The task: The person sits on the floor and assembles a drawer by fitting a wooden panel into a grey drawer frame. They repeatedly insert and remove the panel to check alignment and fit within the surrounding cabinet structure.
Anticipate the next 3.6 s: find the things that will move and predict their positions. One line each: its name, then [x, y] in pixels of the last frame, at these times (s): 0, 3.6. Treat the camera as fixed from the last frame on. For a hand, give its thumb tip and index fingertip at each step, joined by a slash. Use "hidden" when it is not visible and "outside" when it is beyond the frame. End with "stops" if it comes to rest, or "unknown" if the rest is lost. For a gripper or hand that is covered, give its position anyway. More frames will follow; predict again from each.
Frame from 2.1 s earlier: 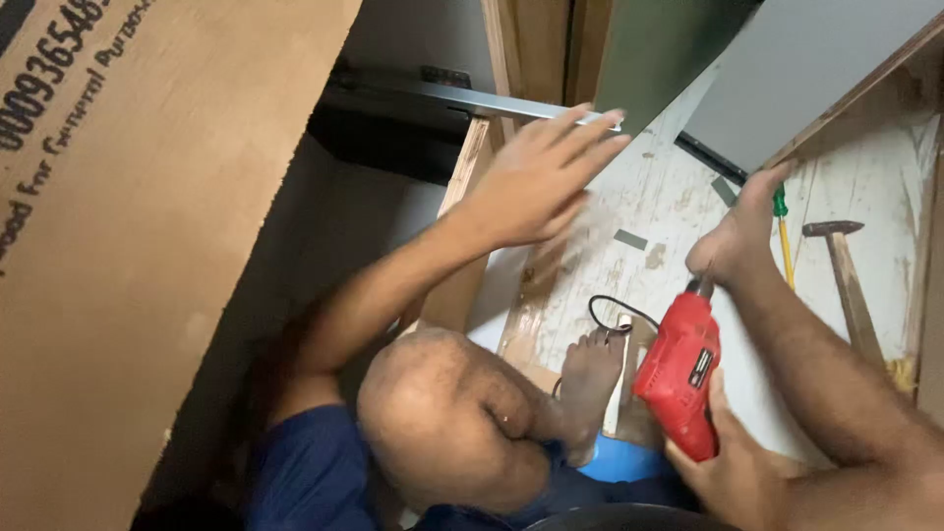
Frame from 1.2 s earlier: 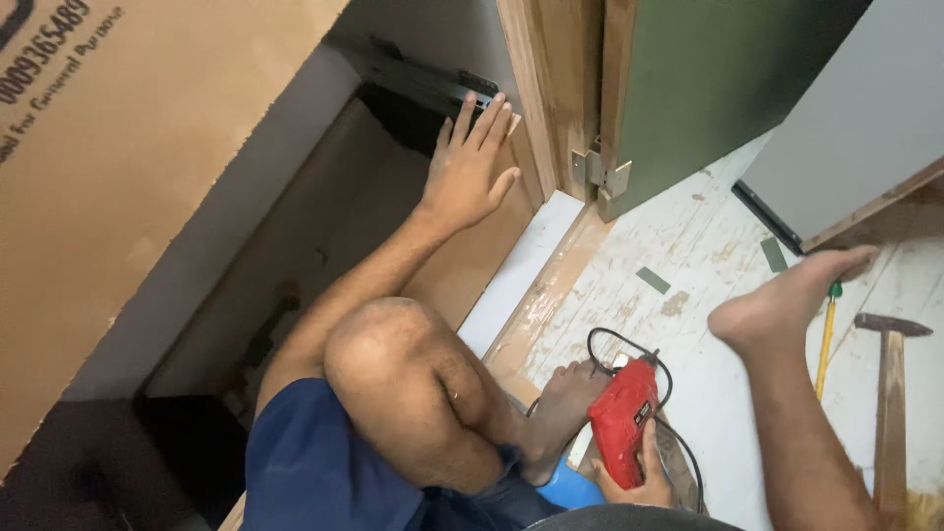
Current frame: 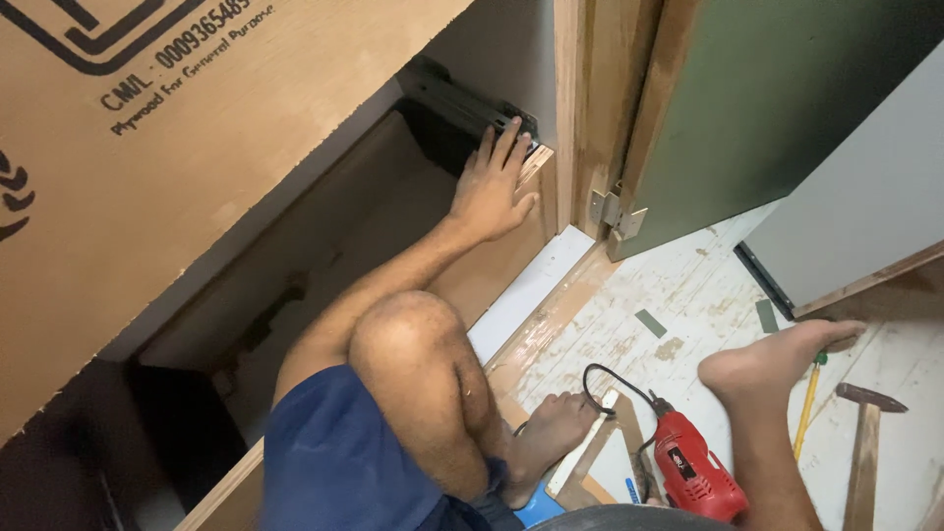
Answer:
red electric drill: [693, 469] [714, 446]
left hand: [529, 201]/[517, 135] [453, 95]/[435, 89]
right hand: [848, 334]/[800, 339] outside/[757, 483]

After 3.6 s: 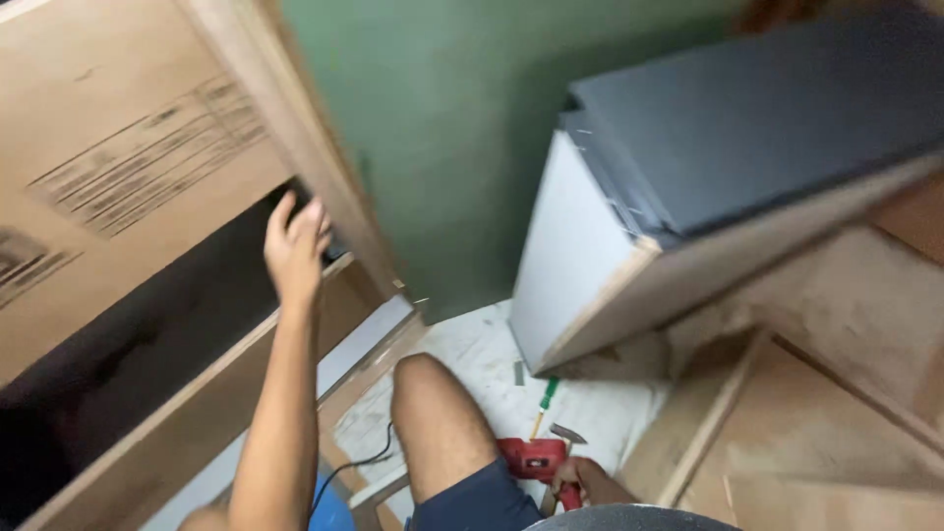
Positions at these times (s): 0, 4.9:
grey drawer with plywood front: [708, 199] [341, 374]
left hand: [315, 212]/[303, 201] [296, 516]/[289, 488]
right hand: [572, 528]/[563, 485] [381, 316]/[397, 304]

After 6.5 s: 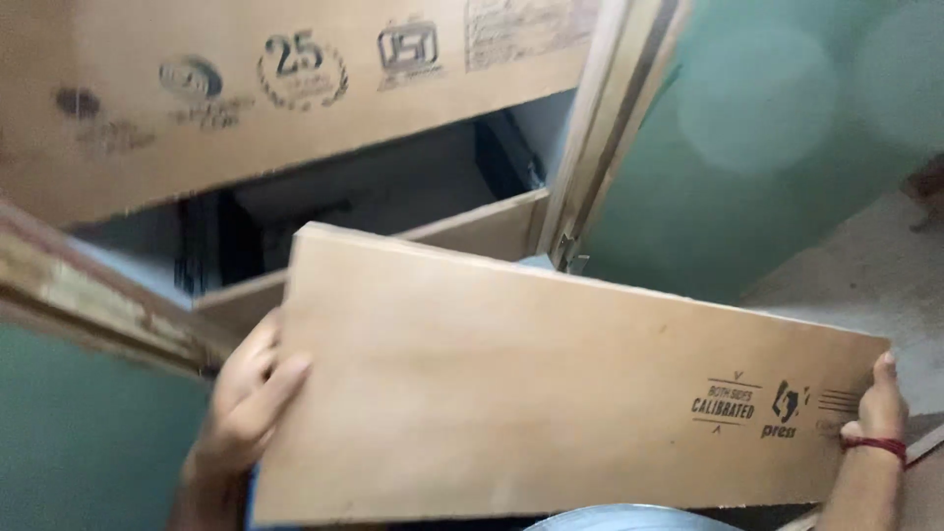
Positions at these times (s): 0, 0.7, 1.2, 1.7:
grey drawer with plywood front: [568, 391] [367, 373] [352, 369] [337, 360]
right hand: [886, 350]/[878, 363] [618, 183]/[595, 181] [609, 202]/[576, 201] [594, 211]/[567, 220]

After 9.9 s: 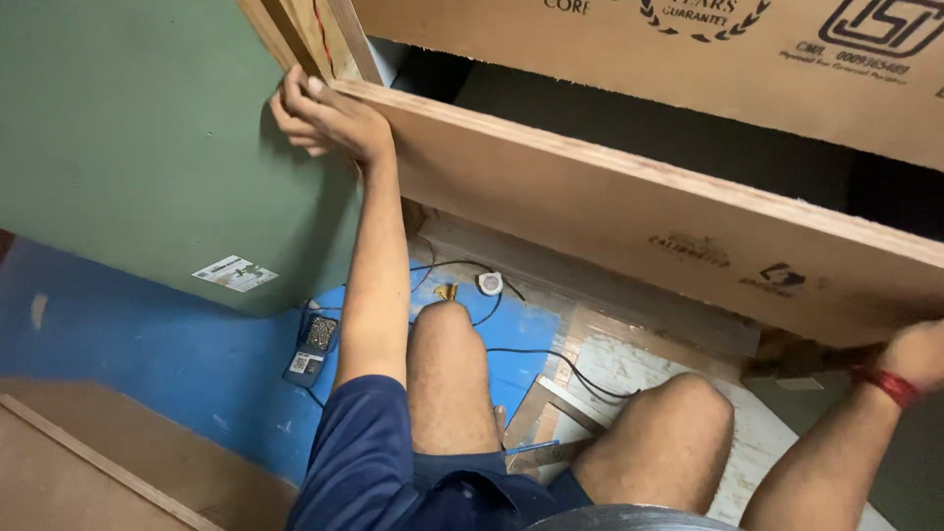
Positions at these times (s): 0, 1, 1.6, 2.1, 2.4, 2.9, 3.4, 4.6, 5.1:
grey drawer with plywood front: [634, 207] [645, 197] [638, 168] [637, 165] [657, 168] stops
left hand: [313, 81]/[292, 67] [453, 132]/[384, 116] [462, 105]/[387, 91] [467, 102]/[395, 85] [482, 154]/[432, 134] [492, 151]/[454, 146] [475, 139]/[430, 138] [435, 129]/[404, 133] [434, 120]/[402, 130]
right hand: [937, 328]/[943, 307] [799, 285]/outside [796, 252]/[940, 251] [803, 246]/[942, 238] [740, 252]/[846, 249] [759, 317]/[820, 320] [793, 329]/[852, 326] [852, 322]/[901, 324] [853, 332]/[876, 321]

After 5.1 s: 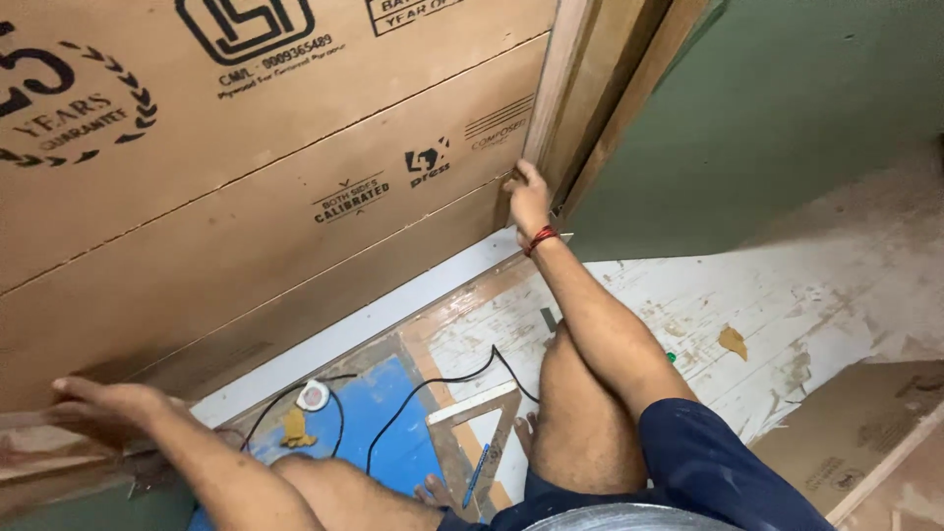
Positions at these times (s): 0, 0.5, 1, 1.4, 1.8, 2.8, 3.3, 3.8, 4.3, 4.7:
left hand: [54, 391]/[45, 420] [121, 355]/[85, 389] [113, 360]/[78, 391] [113, 373]/[76, 406] [110, 392]/[77, 424] [124, 416]/[99, 442] unknown
right hand: [512, 181]/[516, 160] [511, 167]/[513, 150] [504, 165]/[522, 125] [499, 177]/[528, 146] [505, 176]/[535, 146] [530, 171]/[543, 126] [509, 124]/[550, 77] [523, 113]/[555, 69] [499, 172]/[526, 116] [472, 246]/[463, 225]

